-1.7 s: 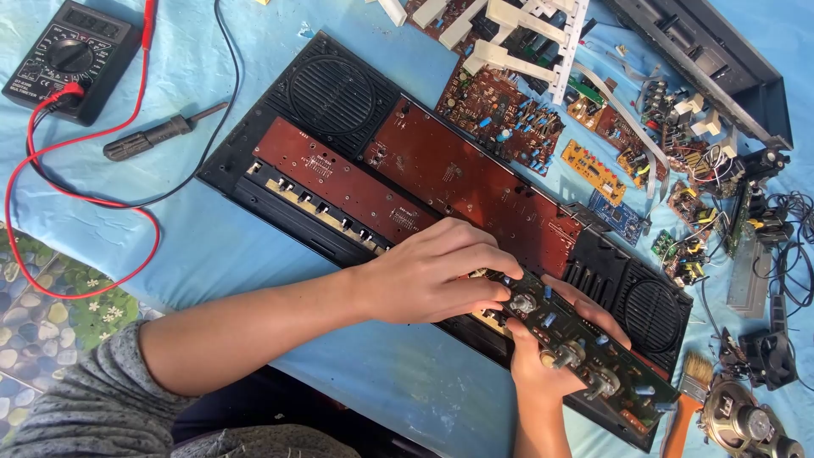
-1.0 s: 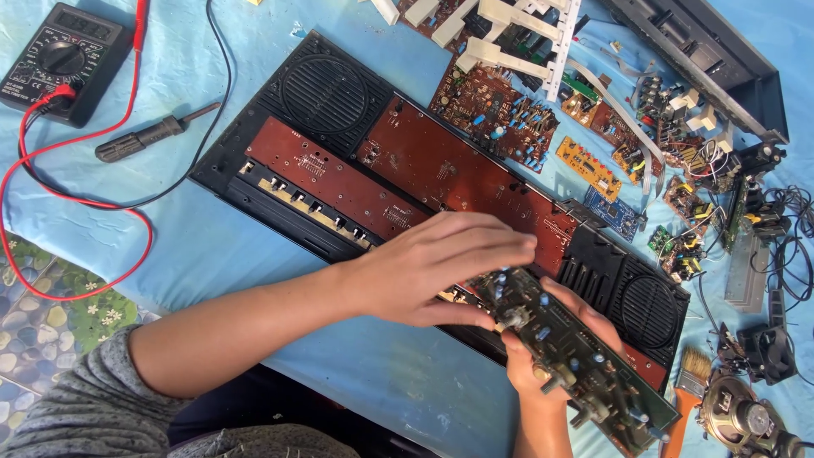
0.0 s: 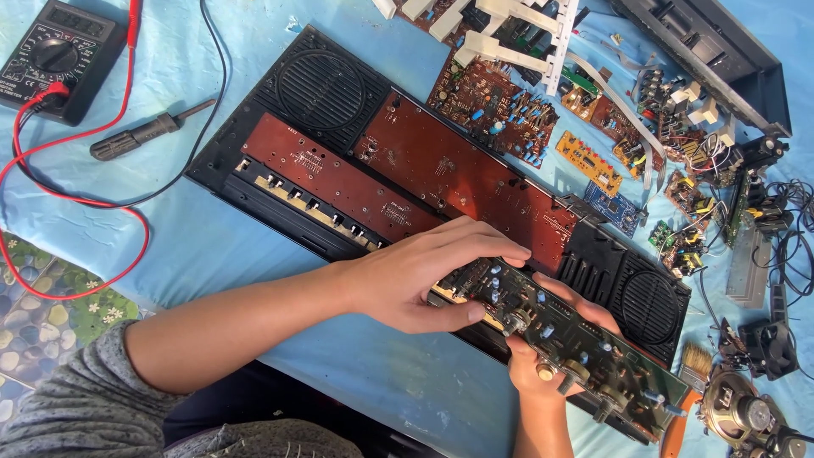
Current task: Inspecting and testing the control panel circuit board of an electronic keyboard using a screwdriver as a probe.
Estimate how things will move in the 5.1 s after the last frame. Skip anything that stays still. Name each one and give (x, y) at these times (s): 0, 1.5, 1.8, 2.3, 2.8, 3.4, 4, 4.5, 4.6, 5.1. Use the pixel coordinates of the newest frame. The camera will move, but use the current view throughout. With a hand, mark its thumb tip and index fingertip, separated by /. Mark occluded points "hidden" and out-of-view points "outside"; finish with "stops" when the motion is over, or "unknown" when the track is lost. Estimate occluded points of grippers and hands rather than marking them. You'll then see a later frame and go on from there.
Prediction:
long green control circuit board: (567, 343) (579, 330) (580, 331) (580, 336) (582, 330) (581, 319) (577, 318) (595, 313) (598, 314) (582, 288)
clear-handled tester screwdriver: (544, 369) (553, 350) (551, 351) (548, 356) (553, 351) (553, 346) (550, 346) (577, 348) (581, 350) (566, 342)
left hand: (485, 308)/(522, 258) (493, 308)/(499, 293) (494, 310)/(493, 299) (494, 307)/(489, 300) (492, 311)/(504, 288) (502, 306)/(481, 286) (507, 290)/(482, 279) (491, 312)/(515, 252) (492, 314)/(512, 271) (489, 325)/(529, 295)
right hand: (517, 340)/(579, 306) (522, 318)/(578, 289) (519, 320)/(583, 293) (515, 325)/(586, 301) (522, 321)/(580, 294) (528, 309)/(576, 286) (522, 311)/(579, 285) (561, 312)/(627, 284) (566, 315)/(628, 291) (572, 336)/(625, 279)

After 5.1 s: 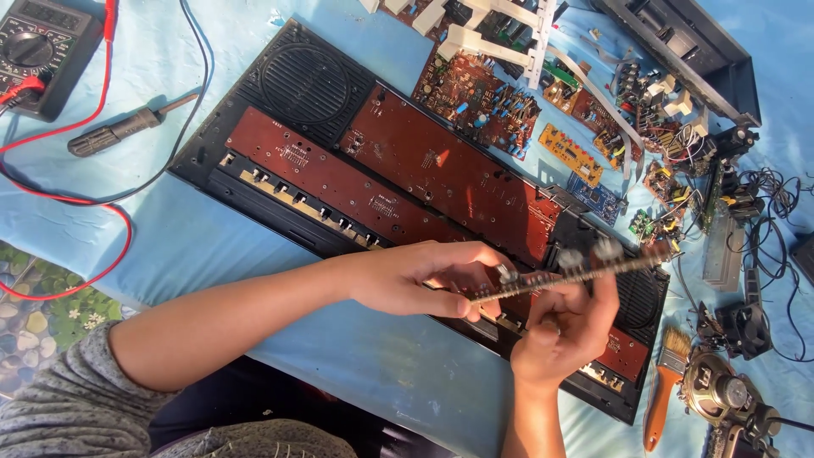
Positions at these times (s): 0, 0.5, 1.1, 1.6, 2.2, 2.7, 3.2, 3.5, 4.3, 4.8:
long green control circuit board: (563, 274) (523, 201) (509, 180) (506, 171) (506, 164) (509, 172) (514, 193) (503, 166) (477, 146) (476, 140)
clear-handled tester screwdriver: (549, 327) (608, 327) (487, 291) (522, 304) (470, 272) (489, 267) (484, 275) (492, 271) (478, 262) (484, 264)
left hand: (475, 312)/(513, 282) (445, 243)/(503, 222) (436, 215)/(489, 207) (421, 165)/(489, 195) (410, 170)/(485, 208) (406, 184)/(490, 188) (422, 190)/(489, 188) (415, 186)/(479, 176) (408, 178)/(478, 184) (405, 173)/(473, 184)
right hand: (555, 321)/(605, 264) (657, 348)/(624, 334) (487, 340)/(491, 294) (525, 364)/(543, 317) (481, 295)/(488, 285) (510, 287)/(509, 279) (506, 289)/(501, 282) (507, 286)/(509, 280) (491, 278)/(494, 271) (500, 279)/(500, 273)

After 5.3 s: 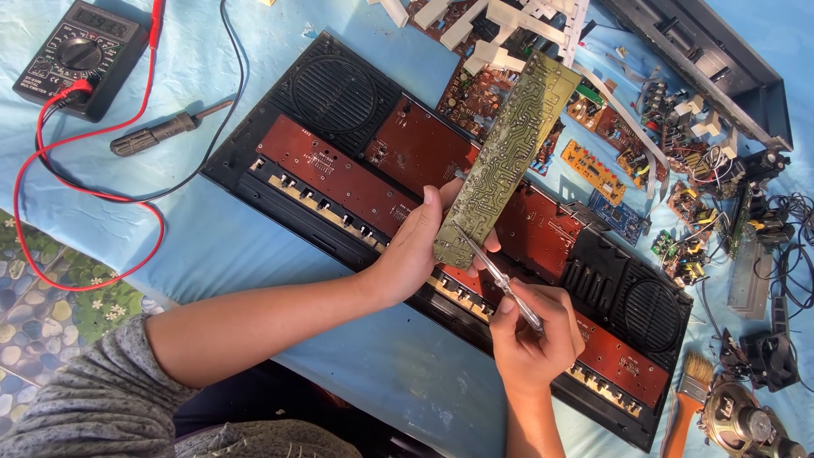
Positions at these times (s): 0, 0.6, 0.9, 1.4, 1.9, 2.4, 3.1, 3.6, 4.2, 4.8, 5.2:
long green control circuit board: (506, 159) (509, 160) (523, 165) (522, 154) (507, 148) (539, 171) (568, 190) (558, 185) (529, 187) (540, 193) (542, 197)
clear-handled tester screwdriver: (499, 277) (499, 279) (502, 283) (497, 283) (496, 274) (511, 287) (513, 300) (508, 297) (586, 297) (590, 302) (591, 302)
left hand: (434, 187)/(499, 193) (443, 196)/(500, 180) (444, 210)/(496, 162) (436, 205)/(502, 171) (437, 195)/(490, 161) (449, 222)/(506, 205) (464, 284)/(492, 194) (458, 278)/(500, 179) (465, 226)/(510, 218) (480, 242)/(505, 247) (483, 248)/(513, 238)
right hand: (513, 296)/(516, 288) (514, 297)/(518, 289) (517, 302)/(521, 295) (508, 310)/(517, 296) (510, 299)/(515, 288) (524, 308)/(531, 300) (533, 328)/(535, 322) (528, 322)/(530, 316) (588, 314)/(608, 325) (597, 322)/(614, 330) (592, 321)/(615, 322)

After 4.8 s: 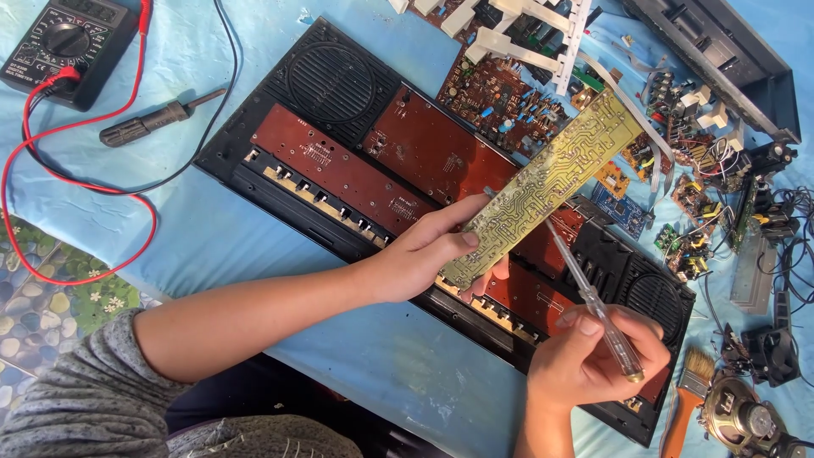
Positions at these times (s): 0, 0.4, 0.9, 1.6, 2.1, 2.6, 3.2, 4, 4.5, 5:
long green control circuit board: (543, 187) (546, 191) (539, 195) (551, 202) (557, 205) (536, 167) (541, 256) (477, 360) (472, 362) (470, 362)
clear-handled tester screwdriver: (593, 299) (594, 299) (600, 297) (540, 336) (537, 335) (537, 326) (584, 358) (554, 348) (535, 331) (533, 326)
left hand: (481, 237)/(507, 242) (484, 243)/(515, 233) (459, 217)/(520, 215) (462, 249)/(517, 196) (468, 263)/(507, 230) (441, 220)/(497, 171) (473, 235)/(516, 248) (516, 336)/(491, 355) (505, 329)/(477, 347) (500, 328)/(473, 345)
right hand: (600, 319)/(617, 327) (594, 318)/(618, 319) (610, 324)/(622, 320) (546, 359)/(565, 344) (540, 358)/(558, 341) (544, 343)/(554, 333) (604, 386)/(611, 365) (631, 371)/(569, 336) (598, 328)/(545, 321) (590, 313)/(543, 315)

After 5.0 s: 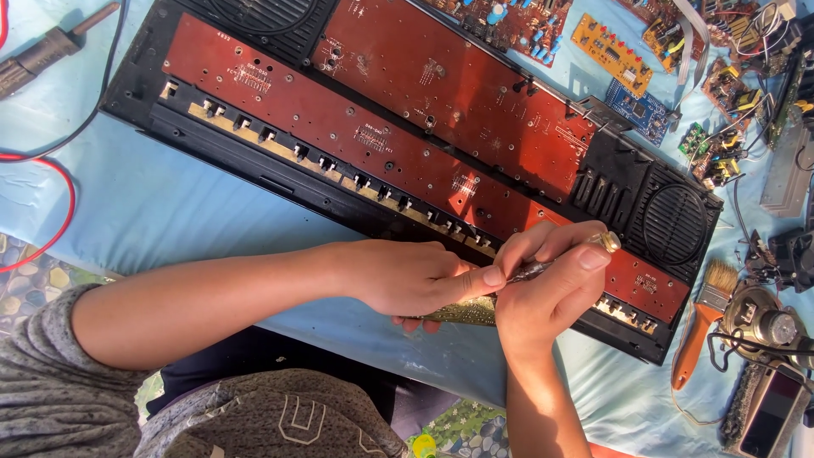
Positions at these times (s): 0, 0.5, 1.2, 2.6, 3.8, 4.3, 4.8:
long green control circuit board: (466, 312) (463, 311) (488, 304) (578, 162) (574, 153) (571, 166) (570, 165)
clear-handled tester screwdriver: (534, 270) (524, 267) (663, 351) (653, 258) (582, 200) (587, 225) (585, 229)
left hand: (496, 276)/(470, 290) (497, 265)/(470, 297) (495, 243)/(501, 265) (476, 209)/(531, 194) (467, 192)/(522, 136) (466, 200)/(522, 141) (463, 201)/(519, 141)
right hand: (603, 251)/(546, 256) (593, 242)/(542, 249) (753, 388)/(729, 341) (709, 302)/(729, 272) (594, 230)/(601, 213) (603, 242)/(597, 215) (600, 246)/(592, 220)

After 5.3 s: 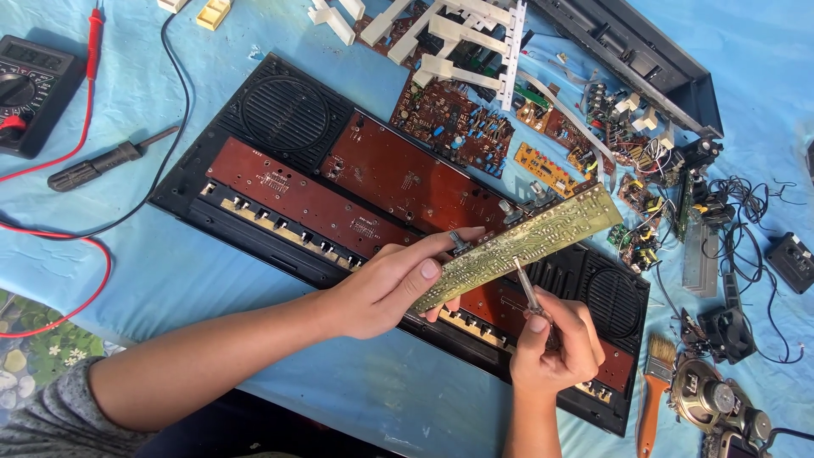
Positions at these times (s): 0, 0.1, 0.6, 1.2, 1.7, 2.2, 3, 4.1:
long green control circuit board: (518, 248) (517, 248) (506, 244) (503, 247) (503, 245) (492, 239) (501, 237) (520, 261)
clear-handled tester screwdriver: (533, 302) (533, 302) (527, 295) (528, 296) (527, 297) (522, 292) (569, 288) (503, 296)
left hand: (441, 270)/(482, 239) (439, 268)/(470, 264) (438, 263)/(476, 229) (441, 257)/(483, 236) (439, 257)/(476, 225) (437, 250)/(472, 238) (441, 257)/(461, 232) (456, 287)/(481, 245)
right hand: (542, 314)/(539, 295) (543, 316)/(541, 295) (534, 303)/(535, 294) (525, 303)/(537, 296) (524, 305)/(536, 299) (518, 295)/(525, 290) (569, 306)/(570, 276) (503, 279)/(503, 290)

